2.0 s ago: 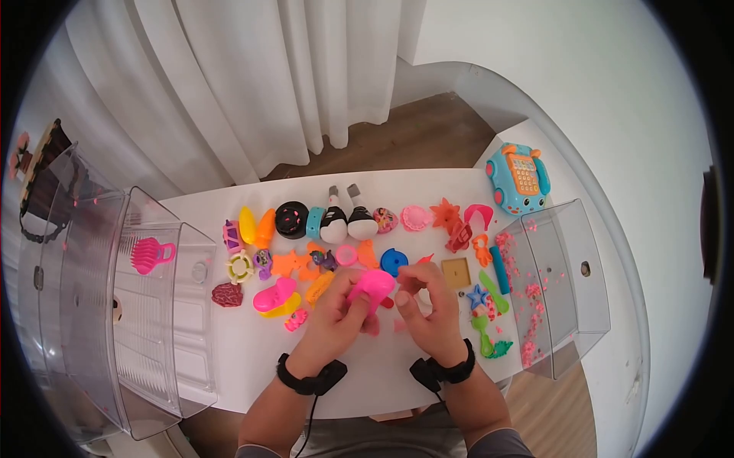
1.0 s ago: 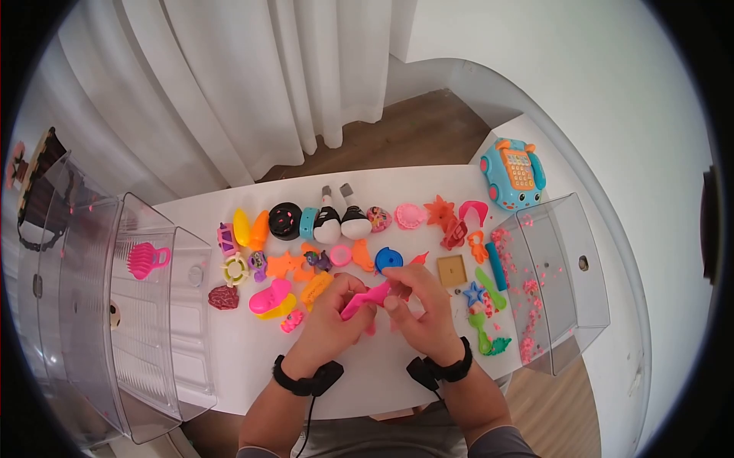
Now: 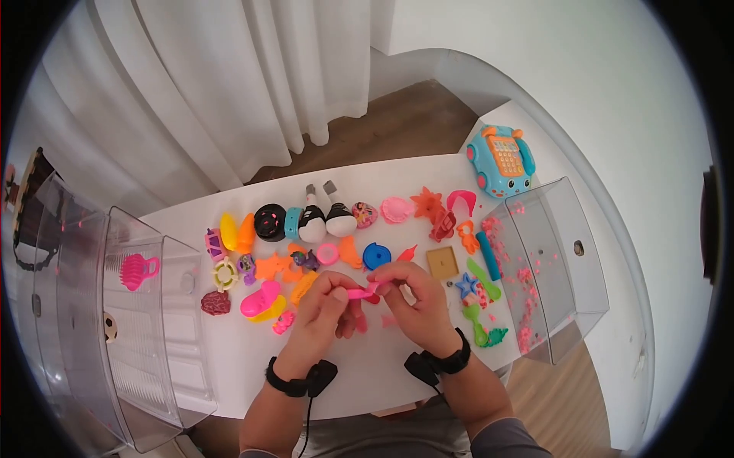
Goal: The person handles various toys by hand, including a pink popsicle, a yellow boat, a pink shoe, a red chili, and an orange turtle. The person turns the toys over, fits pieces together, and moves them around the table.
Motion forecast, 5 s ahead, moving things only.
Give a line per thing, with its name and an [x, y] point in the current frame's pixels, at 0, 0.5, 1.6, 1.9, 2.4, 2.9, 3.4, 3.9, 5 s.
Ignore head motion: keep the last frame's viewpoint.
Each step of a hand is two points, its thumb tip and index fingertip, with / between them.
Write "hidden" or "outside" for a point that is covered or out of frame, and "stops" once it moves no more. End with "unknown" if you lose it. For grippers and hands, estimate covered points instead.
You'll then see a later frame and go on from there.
pink plastic toy shoe: [361, 293] [358, 286] [415, 291] [430, 313] [426, 313] [422, 312] [423, 310] [382, 303] [345, 311]
pink plastic toy shoe: [262, 299] [262, 299] [259, 303] [258, 304] [259, 296] [248, 303] [233, 293] [329, 299] [340, 327]
left hand: [354, 303]/[354, 286] [351, 298]/[346, 268] [272, 300]/[259, 285] [258, 320]/[238, 300] [264, 311]/[242, 291] [255, 307]/[243, 295] [220, 302]/[229, 301] [317, 304]/[321, 298] [331, 341]/[343, 296]
right hand: [389, 286]/[379, 275] [389, 292]/[380, 272] [429, 309]/[413, 292] [442, 330]/[428, 308] [440, 325]/[427, 311] [435, 322]/[425, 313] [437, 319]/[427, 309] [412, 312]/[386, 303] [378, 295]/[358, 304]

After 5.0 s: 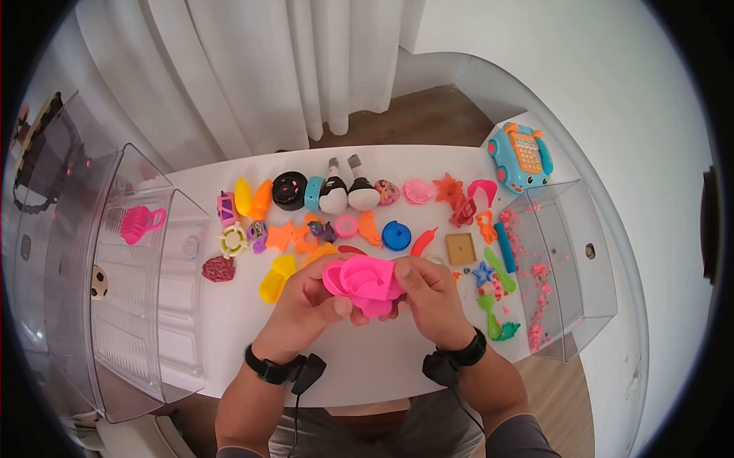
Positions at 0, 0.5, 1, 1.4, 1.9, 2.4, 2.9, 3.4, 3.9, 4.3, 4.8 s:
pink plastic toy shoe: [367, 278] [353, 280] [356, 286] [360, 285] [366, 302] [363, 297] [362, 297] [360, 296] [359, 296] [376, 307] [388, 305]
pink plastic toy shoe: [359, 298] [357, 308] [354, 313] [351, 287] [357, 303] [357, 297] [353, 298] [349, 298] [346, 298] [364, 312] [371, 314]
left hand: [352, 307]/[366, 263] [345, 283]/[362, 261] [345, 287]/[366, 266] [360, 303]/[362, 271] [365, 304]/[371, 289] [369, 311]/[368, 286] [362, 311]/[360, 284] [365, 310]/[359, 292] [364, 316]/[363, 276] [376, 331]/[353, 251] [381, 337]/[371, 296]
right hand: [404, 264]/[379, 275] [367, 305]/[358, 277] [371, 315]/[357, 286] [374, 307]/[373, 261] [367, 321]/[353, 262] [370, 313]/[360, 269] [378, 308]/[375, 272] [378, 314]/[381, 277] [379, 318]/[385, 269] [372, 330]/[369, 292] [372, 324]/[373, 290]

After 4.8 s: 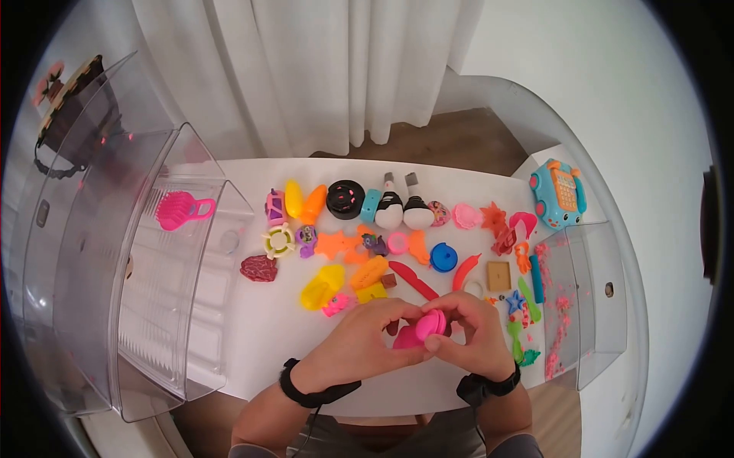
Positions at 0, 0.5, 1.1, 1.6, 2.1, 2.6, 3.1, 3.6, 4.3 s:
pink plastic toy shoe: [435, 324] [426, 321] [432, 341] [438, 339] [441, 369] [441, 369] [430, 373] [428, 345] [419, 325]
pink plastic toy shoe: [417, 331] [408, 325] [414, 342] [420, 340] [349, 342] [349, 342] [349, 342] [349, 342] [341, 342]
left hand: [430, 354]/[423, 314] [426, 350]/[428, 310] [429, 362]/[440, 320] [434, 360]/[441, 320] [433, 330]/[436, 314] [340, 260]/[347, 266] [309, 252]/[318, 254] [307, 250]/[316, 254] [296, 250]/[308, 255]
right hand: [425, 341]/[427, 309] [451, 318]/[432, 273] [448, 337]/[416, 287] [445, 333]/[417, 288] [432, 307]/[421, 280] [423, 331]/[427, 316] [421, 364]/[420, 340] [439, 358]/[436, 339] [353, 364]/[366, 350]

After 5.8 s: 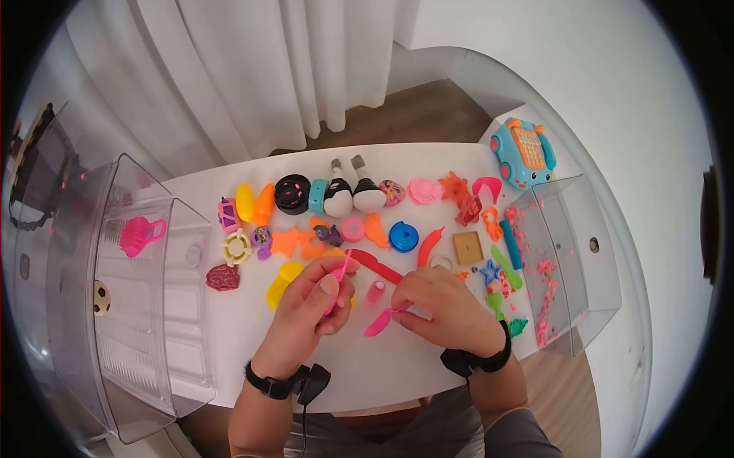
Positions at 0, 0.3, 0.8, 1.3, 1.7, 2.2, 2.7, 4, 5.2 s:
pink plastic toy shoe: [382, 321] [383, 324] [380, 324] [381, 342] [386, 352] [395, 326] [385, 319] [382, 325] [393, 320]
pink plastic toy shoe: [336, 283] [371, 306] [365, 338] [367, 350] [372, 359] [385, 329] [366, 325] [371, 328] [383, 318]
left hand: [322, 268]/[357, 270] [357, 287]/[385, 299] [367, 297]/[391, 333] [375, 309]/[404, 337] [389, 330]/[419, 336] [399, 340]/[408, 310] [401, 337]/[387, 294] [391, 338]/[387, 298] [395, 338]/[401, 299]
right hand: [400, 317]/[402, 304] [396, 322]/[396, 308] [383, 324]/[391, 294] [398, 332]/[405, 326] [400, 329]/[401, 324] [406, 314]/[398, 306] [398, 320]/[399, 299] [393, 316]/[409, 319] [394, 323]/[387, 292]

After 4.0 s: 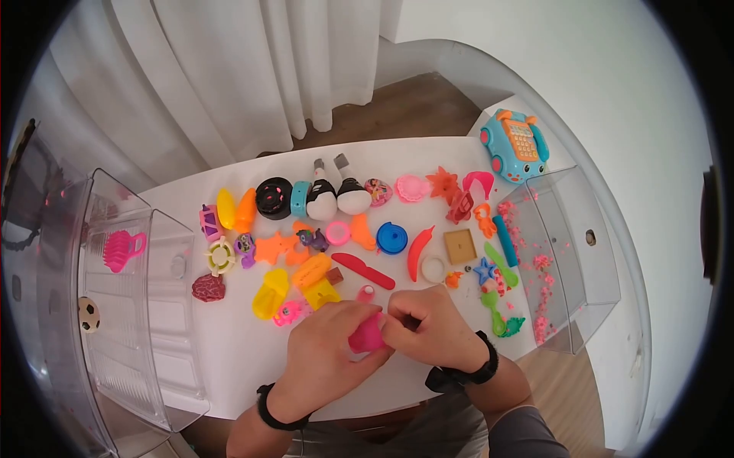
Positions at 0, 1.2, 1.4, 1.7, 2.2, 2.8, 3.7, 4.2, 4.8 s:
pink plastic toy shoe: [372, 333] [383, 329] [380, 326] [375, 327] [377, 328] [377, 340] [378, 336] [382, 353] [384, 347]
pink plastic toy shoe: [360, 338] [371, 329] [372, 327] [366, 329] [368, 329] [371, 343] [365, 333] [367, 359] [369, 353]
left hand: [382, 346]/[375, 305] [384, 350]/[390, 306] [390, 350]/[388, 304] [390, 348]/[387, 304] [395, 347]/[389, 307] [396, 353]/[393, 322] [378, 341]/[381, 309] [366, 342]/[394, 318] [375, 350]/[389, 314]
right hand: [383, 325]/[400, 326] [383, 333]/[374, 302] [385, 332]/[381, 303] [384, 329]/[376, 308] [383, 326]/[378, 309] [385, 337]/[387, 332] [389, 332]/[377, 294] [383, 343]/[369, 311] [385, 345]/[369, 320]

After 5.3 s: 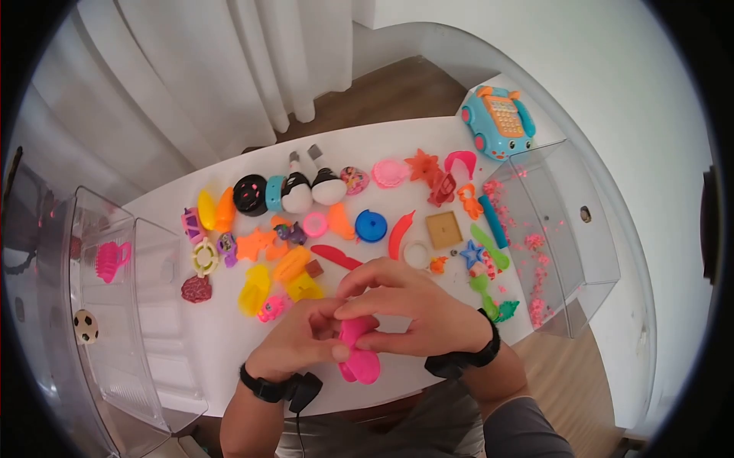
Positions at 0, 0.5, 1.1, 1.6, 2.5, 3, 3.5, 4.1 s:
pink plastic toy shoe: [361, 349] [362, 349] [355, 340] [401, 264] [373, 307] [371, 318] stops
pink plastic toy shoe: [346, 353] [346, 358] [340, 347] [341, 324] [328, 309] [320, 315] [320, 305] [327, 275]
left hand: [350, 355]/[370, 311] [348, 344]/[371, 313] [332, 338]/[377, 316] [328, 302]/[378, 302] [341, 308]/[341, 277] [339, 308]/[348, 300] [338, 308]/[342, 289] [343, 300]/[341, 282]
right hand: [365, 341]/[344, 316] [361, 347]/[333, 314] [360, 337]/[352, 305] [408, 249]/[408, 251] [361, 305]/[364, 297] [357, 324]/[361, 315] [357, 310]/[366, 310] [352, 307]/[363, 304]

